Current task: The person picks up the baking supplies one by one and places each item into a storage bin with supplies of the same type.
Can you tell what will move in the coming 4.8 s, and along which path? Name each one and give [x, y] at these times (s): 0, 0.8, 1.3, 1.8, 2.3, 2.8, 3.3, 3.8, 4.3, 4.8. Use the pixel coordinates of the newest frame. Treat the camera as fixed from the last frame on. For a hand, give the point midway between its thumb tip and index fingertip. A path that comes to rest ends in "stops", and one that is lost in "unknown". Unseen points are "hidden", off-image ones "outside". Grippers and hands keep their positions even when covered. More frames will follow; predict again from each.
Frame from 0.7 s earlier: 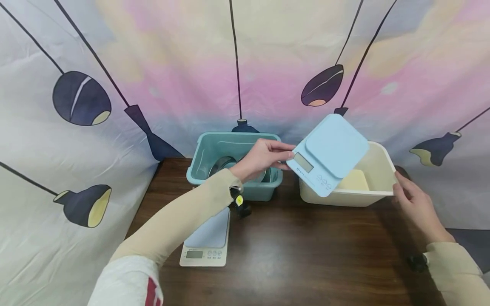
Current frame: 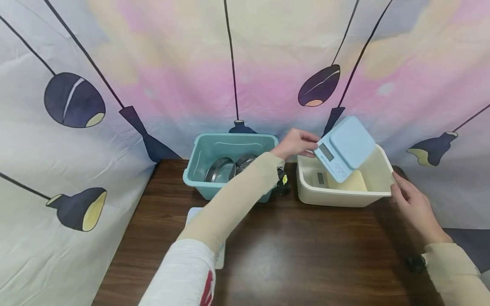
light blue kitchen scale: [345, 150] [348, 175] [348, 176] [343, 180] stops
left hand: [315, 144] [321, 161] [317, 165] [323, 155] [323, 157] [320, 167] [302, 181] [291, 200] [267, 208] [236, 214]

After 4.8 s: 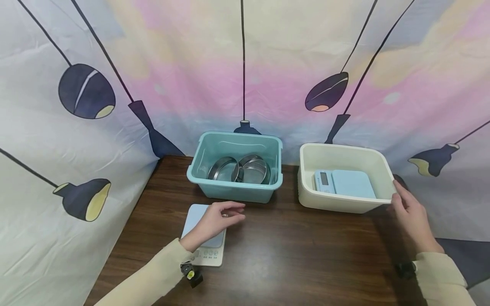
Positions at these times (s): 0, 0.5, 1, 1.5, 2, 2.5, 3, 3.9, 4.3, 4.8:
left hand: [239, 213] [210, 217] [180, 223] [175, 240] [178, 249] [177, 250] [178, 243] [177, 245] [174, 247] [175, 248]

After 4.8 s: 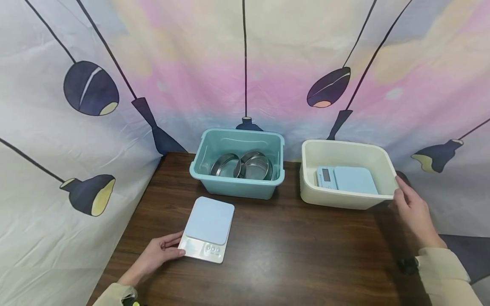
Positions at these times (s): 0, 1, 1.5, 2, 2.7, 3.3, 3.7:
white kitchen scale with lavender platform: [207, 229] [220, 234] [234, 233] [254, 233] [293, 211] [326, 174] [340, 164]
left hand: [178, 243] [185, 234] [198, 227] [219, 217] [256, 187] [290, 149] [309, 139]

